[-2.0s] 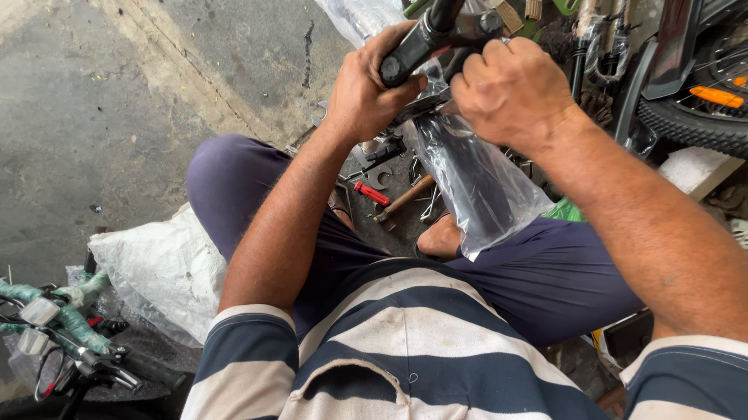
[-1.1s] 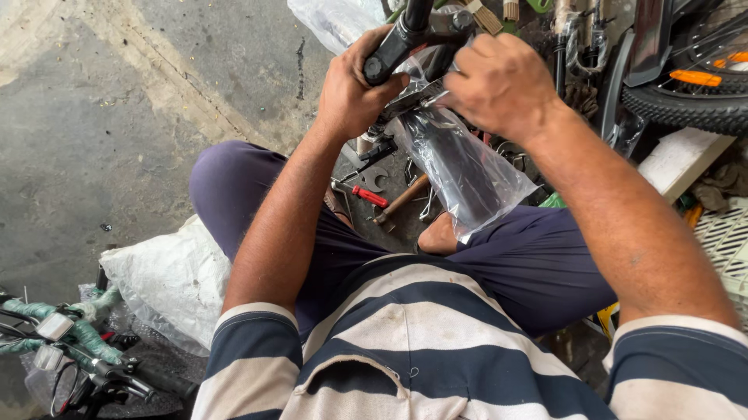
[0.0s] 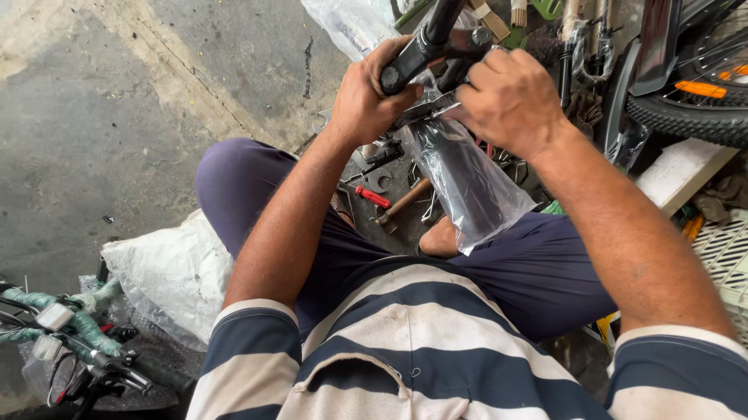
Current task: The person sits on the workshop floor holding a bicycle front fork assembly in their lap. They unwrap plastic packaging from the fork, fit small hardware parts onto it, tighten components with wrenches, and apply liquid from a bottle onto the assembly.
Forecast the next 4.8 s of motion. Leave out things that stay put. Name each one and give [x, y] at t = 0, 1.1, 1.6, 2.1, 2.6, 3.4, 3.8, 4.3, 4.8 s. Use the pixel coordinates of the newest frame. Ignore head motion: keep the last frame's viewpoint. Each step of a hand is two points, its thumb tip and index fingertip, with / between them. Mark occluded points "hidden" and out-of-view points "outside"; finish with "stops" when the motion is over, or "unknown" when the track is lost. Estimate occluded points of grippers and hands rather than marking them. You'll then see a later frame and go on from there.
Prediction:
black fork with plastic-wrapped mudguard: [428, 87] [429, 95] [433, 94] [433, 93] [435, 100] [442, 113] [443, 100] [442, 94] [446, 93]
small silver spanner: [449, 108] [449, 117] [466, 110] [449, 113] [464, 116] [448, 132] [447, 123] [450, 118] [458, 125]
left hand: [419, 92]/[411, 39] [423, 100]/[417, 47] [423, 95]/[416, 45] [425, 97]/[416, 44] [428, 102]/[422, 51] [435, 108]/[421, 68] [425, 150]/[433, 105] [418, 117]/[422, 84] [437, 136]/[448, 101]
right hand: [450, 115]/[478, 98] [462, 111]/[483, 114] [459, 127]/[483, 109] [468, 109]/[479, 112] [452, 121]/[482, 109] [475, 124]/[488, 125] [471, 114]/[484, 116] [465, 104]/[488, 115] [470, 109]/[491, 121]

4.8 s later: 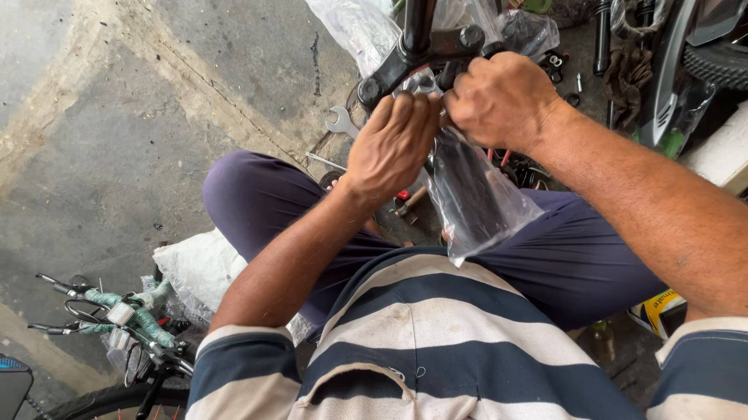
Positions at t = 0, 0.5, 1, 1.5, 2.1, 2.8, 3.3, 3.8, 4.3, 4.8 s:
black fork with plastic-wrapped mudguard: [423, 82] [422, 80] [430, 90] [434, 104] [435, 94] [429, 97] [429, 95] [432, 87] [430, 103] [392, 113]
small silver spanner: [444, 113] [447, 102] [451, 120] [453, 133] [452, 130] [446, 129] [450, 125] [463, 107] [512, 125] [500, 98]
left hand: [419, 129]/[425, 91] [405, 120]/[414, 94] [413, 123]/[423, 87] [421, 142]/[425, 125] [410, 133]/[427, 99] [421, 140]/[424, 106] [423, 141]/[428, 103] [418, 130]/[428, 97] [441, 83]/[409, 42] [393, 105]/[369, 86]
right hand: [455, 94]/[480, 104] [465, 95]/[481, 98] [463, 128]/[477, 126] [462, 138]/[483, 132] [474, 119]/[492, 124] [467, 124]/[485, 131] [452, 128]/[482, 124] [459, 120]/[493, 111] [501, 130]/[508, 127] [497, 107]/[507, 105]

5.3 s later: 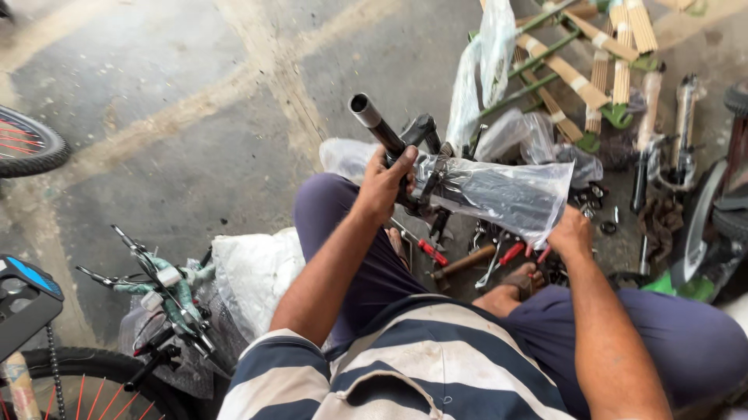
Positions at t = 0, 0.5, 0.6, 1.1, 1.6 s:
black fork with plastic-wrapped mudguard: [427, 175] [410, 155] [401, 154] [301, 168] [221, 180]
small silver spanner: [546, 209] [542, 210] [549, 205] [545, 201] [529, 206]
left hand: [416, 151]/[410, 152] [408, 136]/[395, 133] [396, 131]/[385, 129] unknown
right hand: [532, 211]/[547, 203] [532, 211]/[543, 210] [534, 204]/[547, 201] [530, 200]/[544, 200] [516, 206]/[529, 205]

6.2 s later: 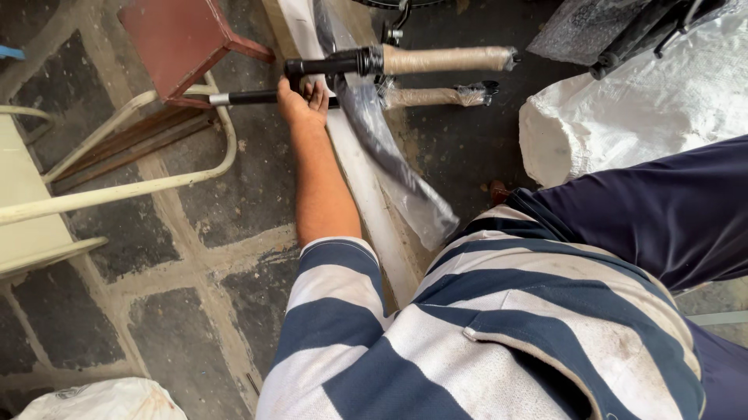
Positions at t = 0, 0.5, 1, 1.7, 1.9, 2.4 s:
left hand: [274, 64]/[298, 81] [269, 55]/[283, 76] [271, 20]/[226, 46] outside outside outside

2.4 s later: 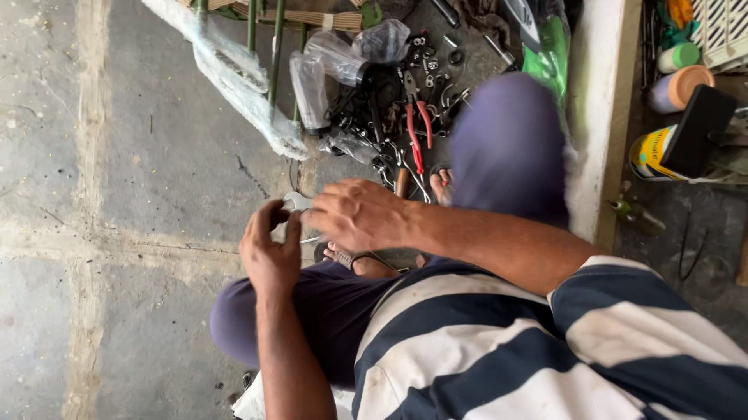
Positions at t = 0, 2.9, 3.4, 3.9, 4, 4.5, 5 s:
black fork with wrapped legs, no mudguard: [467, 18] [467, 18] outside outside outside outside outside
dirty brown rag: [482, 14] [451, 85] [441, 77] stops
right hand: [331, 224]/[320, 218] [444, 104]/[461, 105] [488, 64]/[500, 48] [485, 43]/[491, 45] [490, 27]/[500, 25] outside outside

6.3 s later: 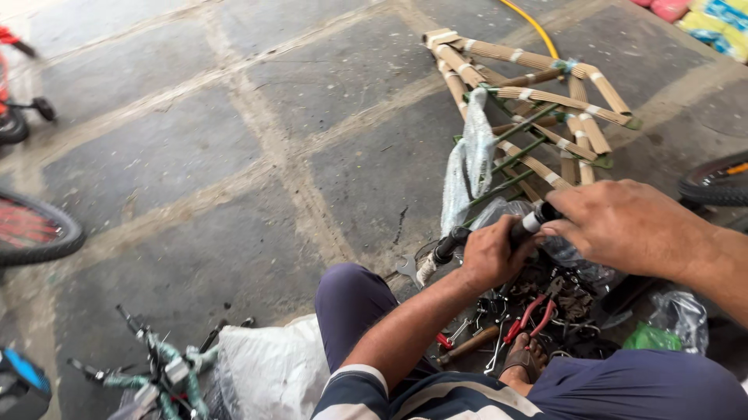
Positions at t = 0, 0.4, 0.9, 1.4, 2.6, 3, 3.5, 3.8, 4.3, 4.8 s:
black fork with wrapped legs, no mudguard: [473, 239] [474, 235] [489, 236] [506, 242] [448, 249] [439, 238] [435, 235] [435, 231] [435, 229] [425, 231]
left hand: [539, 242]/[519, 225] [536, 246]/[518, 228] [524, 242]/[504, 227] [537, 246]/[527, 226] [428, 227]/[423, 225] [423, 222]/[419, 217] [431, 224]/[427, 215] [425, 223]/[425, 210] [428, 221]/[424, 214] [428, 214]/[425, 212]
right hand: [546, 238]/[571, 218] [547, 231]/[522, 207] [534, 237]/[554, 212] [560, 235]/[549, 221] [479, 276]/[475, 286] [447, 287]/[451, 301] [460, 294]/[465, 311] [469, 278]/[469, 277] [452, 252]/[453, 249] [464, 254]/[464, 252]

